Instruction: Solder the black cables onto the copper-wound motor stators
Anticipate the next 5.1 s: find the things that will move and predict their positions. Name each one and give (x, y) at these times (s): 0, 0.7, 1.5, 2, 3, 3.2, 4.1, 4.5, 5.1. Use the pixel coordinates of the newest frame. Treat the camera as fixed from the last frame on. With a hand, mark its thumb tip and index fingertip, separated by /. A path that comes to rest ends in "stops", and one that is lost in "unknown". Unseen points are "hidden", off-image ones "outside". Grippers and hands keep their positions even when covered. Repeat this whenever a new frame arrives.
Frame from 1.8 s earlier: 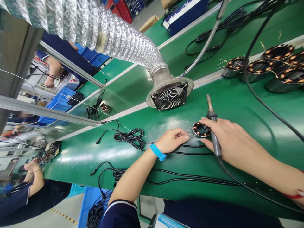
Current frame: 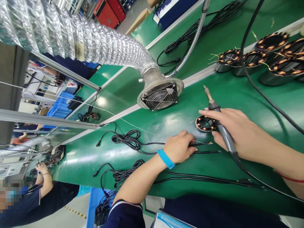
soldering iron: (221, 125) (227, 132) (226, 132) (246, 136) (239, 134) (239, 133) (218, 134) (214, 130) (215, 128)
left hand: (193, 148)/(193, 144) (200, 144)/(189, 144) (198, 134)/(191, 136) (189, 126)/(184, 129) (187, 125)/(184, 128) (187, 125)/(184, 128) (184, 124)/(182, 125) (188, 126)/(182, 130) (192, 129)/(189, 134)
right hand: (211, 128)/(199, 115) (205, 135)/(204, 122) (206, 132)/(203, 117) (228, 135)/(227, 134) unknown

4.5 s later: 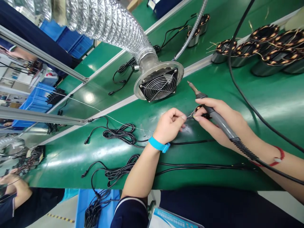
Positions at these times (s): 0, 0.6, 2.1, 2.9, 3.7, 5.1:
soldering iron: (216, 117) (216, 115) (251, 139) (236, 125) (220, 122) (219, 120)
black power cable: (122, 132) (122, 131) (129, 129) (128, 130) (126, 131) (124, 131)
left hand: (188, 116)/(182, 119) (192, 119)/(189, 123) (189, 118)/(188, 122) (189, 117)/(188, 121) (196, 117)/(197, 120) (189, 120)/(191, 123)
right hand: (196, 115)/(191, 103) (196, 116)/(194, 101) (227, 135)/(227, 131) (214, 118)/(205, 105) (201, 118)/(197, 105) (209, 118)/(196, 106)

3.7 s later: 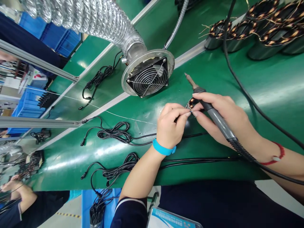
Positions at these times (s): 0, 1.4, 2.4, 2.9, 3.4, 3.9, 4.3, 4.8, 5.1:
soldering iron: (214, 114) (213, 112) (252, 136) (248, 138) (246, 139) (248, 134) (239, 108) (222, 107) (209, 113)
copper-wound motor stator: (195, 104) (195, 106) (199, 104) (199, 104) (199, 104) (199, 104) (199, 104) (198, 105) (199, 113)
left hand: (189, 110)/(191, 114) (183, 113)/(185, 116) (185, 116)/(186, 118) (184, 115)/(186, 117) (184, 115)/(187, 117) (185, 115)/(186, 117) (185, 115)/(186, 116) (189, 116)/(181, 112) (185, 110)/(177, 116)
right hand: (194, 110)/(189, 97) (203, 110)/(189, 99) (231, 134)/(231, 128) (227, 137)/(227, 136) (229, 139)/(229, 139) (225, 132)/(231, 130) (216, 107)/(202, 93) (201, 108)/(192, 91) (194, 114)/(185, 100)

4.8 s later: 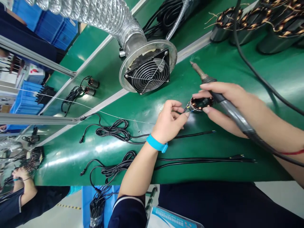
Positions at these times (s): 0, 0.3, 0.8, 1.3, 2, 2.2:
soldering iron: (227, 105) (213, 111) (216, 112) (219, 111) (238, 114) (226, 121)
copper-wound motor stator: (201, 103) (202, 111) (203, 111) (204, 110) (144, 106) (144, 106)
black power cable: (114, 129) (114, 128) (115, 129) (112, 131) (96, 140) (106, 140)
left hand: (191, 114)/(182, 110) (186, 108)/(177, 114) (205, 112)/(183, 117) (196, 112)/(195, 119) (124, 101)/(130, 100) (173, 118)/(169, 111)
right hand: (203, 106)/(195, 88) (196, 113)/(187, 98) (196, 116)/(188, 100) (197, 110)/(192, 100) (212, 108)/(202, 98) (204, 119)/(193, 106)

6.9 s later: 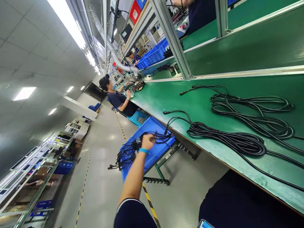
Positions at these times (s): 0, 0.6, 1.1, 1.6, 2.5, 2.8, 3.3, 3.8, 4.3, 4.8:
black power cable: (257, 122) (257, 122) (246, 118) (236, 120) (238, 117) (238, 117) (238, 117) (238, 117) (238, 117) (252, 117)
bundle of black cables: (133, 151) (140, 146) (162, 138) stops
left hand: (159, 129)/(155, 125) (170, 140)/(168, 137) unknown

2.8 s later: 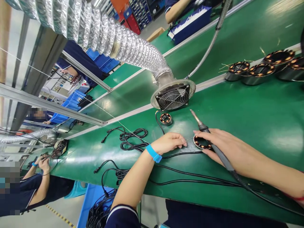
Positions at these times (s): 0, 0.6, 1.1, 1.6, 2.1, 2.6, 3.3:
soldering iron: (212, 143) (215, 139) (218, 136) (223, 135) (258, 129) (269, 125) (247, 139)
copper-wound motor stator: (203, 141) (206, 138) (208, 135) (212, 132) (215, 130) stops
thin silver solder wire: (119, 122) (122, 116) stops
left hand: (191, 141)/(184, 145) (200, 141)/(188, 144) (201, 142)/(194, 144) (209, 149)/(205, 148) (208, 149)/(193, 152) (211, 150)/(191, 150) (214, 143)/(211, 153)
right hand: (204, 144)/(194, 136) (203, 145)/(198, 133) (205, 141)/(199, 130) (211, 137)/(201, 125) (231, 125)/(226, 115) (233, 125)/(235, 111) (222, 140)/(213, 122)

